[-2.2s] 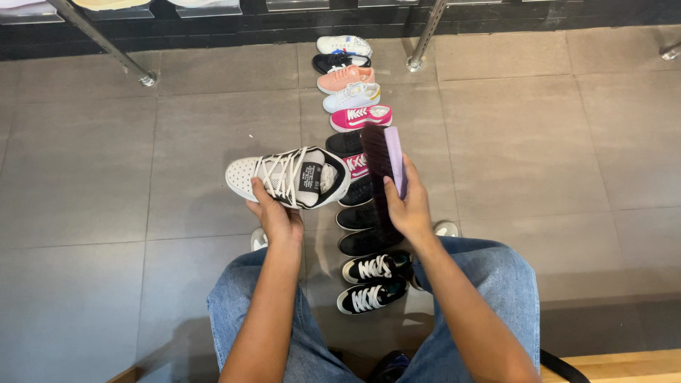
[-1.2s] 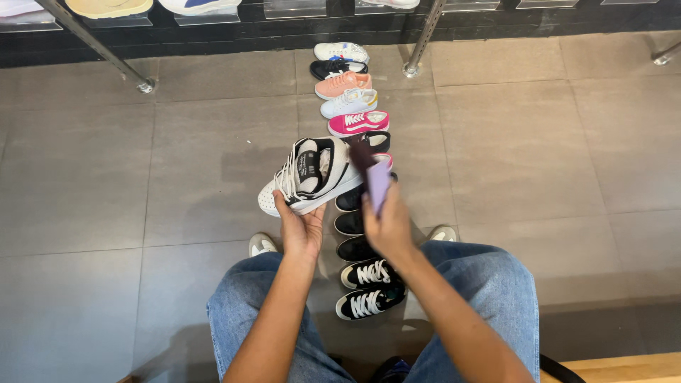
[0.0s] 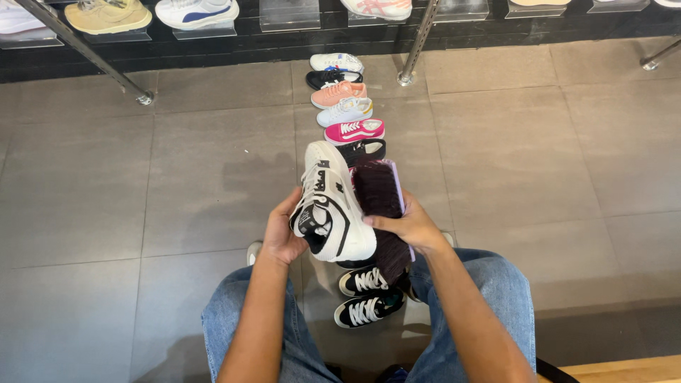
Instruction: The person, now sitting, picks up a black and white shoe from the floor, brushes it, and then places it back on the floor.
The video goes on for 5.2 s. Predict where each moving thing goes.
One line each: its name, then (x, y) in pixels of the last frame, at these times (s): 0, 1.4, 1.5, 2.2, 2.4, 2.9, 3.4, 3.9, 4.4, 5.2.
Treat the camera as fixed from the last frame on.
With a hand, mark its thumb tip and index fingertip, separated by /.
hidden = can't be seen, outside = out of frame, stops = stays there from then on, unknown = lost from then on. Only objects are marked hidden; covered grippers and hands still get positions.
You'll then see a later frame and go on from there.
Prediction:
white sneaker with black trim: (332, 204) (344, 209) (331, 204) (318, 192) (352, 220) (305, 188) (291, 185) (299, 187) (315, 194) (300, 208)
purple brush with dark bristles: (383, 213) (385, 203) (371, 206) (373, 212) (397, 188) (370, 232) (352, 214) (375, 205) (384, 223) (370, 238)
left hand: (302, 194)/(324, 198) (350, 222)/(316, 187) (335, 209)/(297, 186) (331, 203)/(285, 179) (360, 236)/(331, 191) (301, 195)/(273, 178) (284, 192)/(262, 184) (278, 196)/(262, 187) (259, 227)/(279, 172) (259, 190)/(287, 189)
right hand: (369, 231)/(371, 200) (384, 195)/(400, 158) (371, 204)/(385, 163) (370, 201)/(381, 162) (396, 184)/(419, 149) (356, 228)/(357, 183) (357, 224)/(377, 184) (375, 197)/(398, 163) (375, 228)/(370, 209) (362, 251)/(359, 190)

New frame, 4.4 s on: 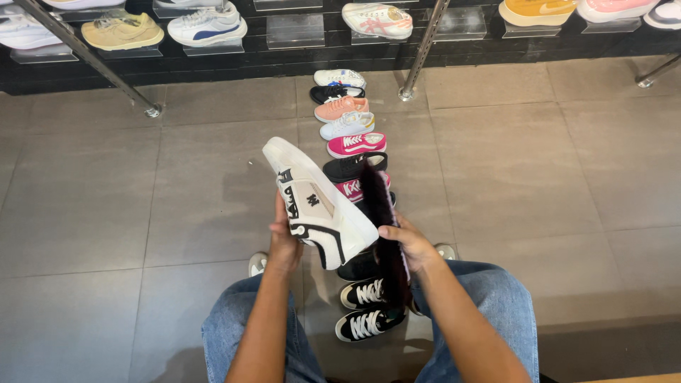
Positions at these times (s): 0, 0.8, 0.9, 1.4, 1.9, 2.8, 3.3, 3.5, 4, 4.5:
white sneaker with black trim: (319, 204) (304, 218) (291, 211) (361, 266) (284, 205) (329, 219) (327, 225) (325, 220) stops
purple brush with dark bristles: (386, 234) (373, 247) (375, 243) (373, 210) (359, 244) (364, 207) (357, 209) (369, 213) (367, 217) (368, 222)
left hand: (265, 236)/(284, 183) (265, 200)/(291, 200) (246, 198)/(277, 191) (359, 225)/(352, 216) (250, 190)/(261, 187) (337, 258)/(315, 200) (342, 269)/(315, 208) (336, 263)/(308, 206) (338, 265)/(309, 209) (326, 262)/(299, 208)
right hand: (378, 238)/(373, 219) (365, 261)/(363, 201) (375, 258)/(367, 205) (376, 217)/(395, 171) (362, 250)/(349, 221) (373, 209)/(375, 189) (366, 215)/(372, 191) (371, 208)/(378, 193) (368, 211)/(375, 200) (370, 216)/(379, 206)

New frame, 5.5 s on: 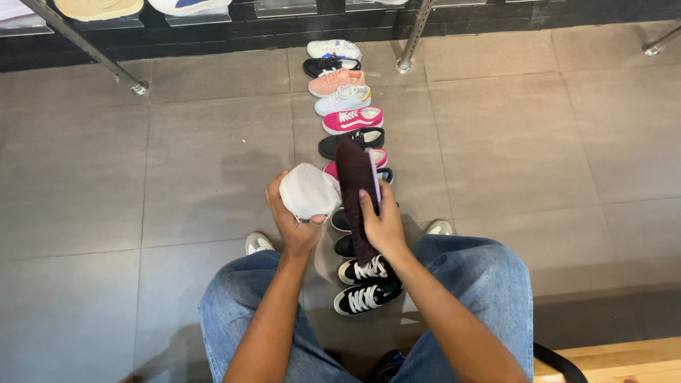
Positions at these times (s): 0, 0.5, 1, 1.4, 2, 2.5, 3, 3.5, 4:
white sneaker with black trim: (310, 193) (307, 192) (299, 191) (310, 188) (329, 198) (305, 191) (287, 187) (310, 193) (315, 192)
left hand: (325, 231)/(286, 181) (321, 234)/(287, 182) (311, 231)/(280, 180) (319, 211)/(293, 173) (347, 213)/(318, 180) (303, 196)/(283, 173) (262, 187)/(239, 173) (308, 197)/(291, 176) (317, 194)/(305, 174)
right hand: (367, 200)/(370, 188) (354, 199)/(364, 194) (347, 203)/(352, 197) (360, 200)/(370, 193) (359, 207)/(376, 197) (350, 221)/(363, 205) (367, 219)/(378, 201) (353, 217)/(364, 201) (348, 205)/(357, 197)

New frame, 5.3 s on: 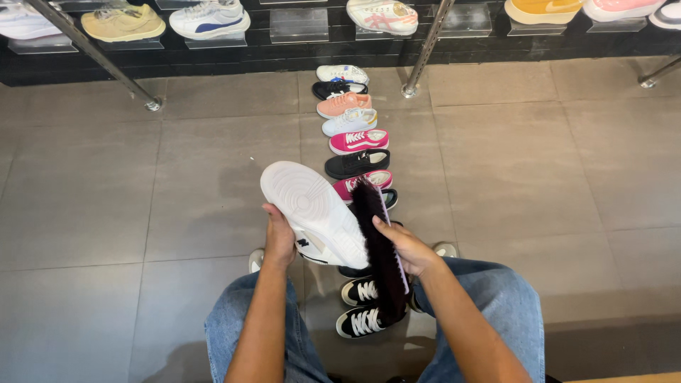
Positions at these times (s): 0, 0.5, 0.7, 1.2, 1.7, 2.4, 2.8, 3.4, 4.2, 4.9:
white sneaker with black trim: (314, 215) (305, 214) (310, 217) (361, 239) (353, 237) (344, 238) (343, 237) (349, 237) stops
purple brush with dark bristles: (381, 247) (382, 238) (379, 231) (394, 201) (393, 209) (368, 217) (369, 225) (380, 221) stops
left hand: (264, 208)/(291, 190) (289, 218)/(276, 200) (290, 220)/(280, 204) (371, 244)/(358, 213) (370, 243)/(352, 206) (355, 229)/(343, 201) (356, 236)/(349, 197) (373, 244)/(358, 203) (366, 241)/(359, 206) (369, 239)/(355, 205)
right hand: (373, 226)/(369, 240) (372, 233)/(373, 229) (370, 238)/(369, 230) (387, 210)/(389, 193) (385, 202)/(394, 195) (372, 215)/(385, 177) (365, 221)/(371, 193) (365, 211)/(370, 204) stops

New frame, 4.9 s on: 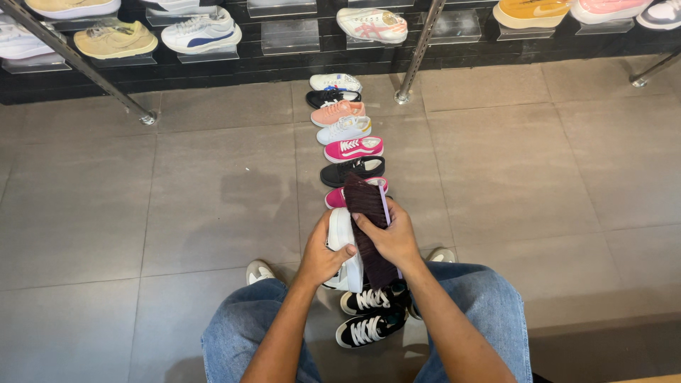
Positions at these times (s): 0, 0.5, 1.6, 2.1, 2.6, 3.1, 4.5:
white sneaker with black trim: (344, 250) (348, 251) (339, 243) (325, 234) (288, 223) (338, 245) (291, 221)
purple brush with dark bristles: (371, 229) (377, 223) (371, 230) (353, 227) (352, 238) (357, 229) (337, 215)
left hand: (361, 250)/(347, 216) (364, 249)/(350, 214) (340, 236)/(332, 209) (327, 226)/(320, 202) (263, 217)/(267, 208) (334, 228)/(331, 213) (287, 229)/(272, 198)
right hand: (356, 222)/(364, 213) (365, 215)/(372, 211) (356, 216)/(367, 209) (354, 217)/(356, 207) (351, 248)/(352, 232) (358, 216)/(364, 195) (351, 226)/(353, 198)

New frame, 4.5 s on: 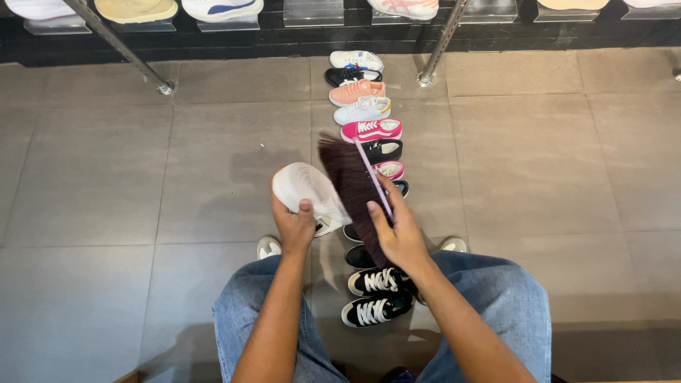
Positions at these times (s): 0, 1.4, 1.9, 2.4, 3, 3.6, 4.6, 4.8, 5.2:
white sneaker with black trim: (310, 198) (296, 196) (329, 194) (329, 193) (341, 184) (307, 180) (316, 179) (316, 178) (328, 179)
purple brush with dark bristles: (358, 195) (378, 203) (406, 195) (427, 189) (433, 167) (349, 190) (347, 205) (343, 201) (402, 191)
left hand: (307, 205)/(292, 173) (266, 194)/(264, 181) (307, 209)/(301, 171) (246, 208)/(292, 182) (307, 184)/(304, 189) (277, 193)/(259, 204) (294, 192)/(272, 200) (288, 188)/(273, 197) (267, 189)/(291, 188)
right hand: (371, 207)/(374, 178) (387, 206)/(382, 215) (414, 198)/(400, 208) (436, 195)/(414, 202) (433, 179)/(419, 179) (357, 226)/(365, 205) (347, 240)/(356, 213) (351, 237)/(356, 214) (400, 193)/(391, 197)

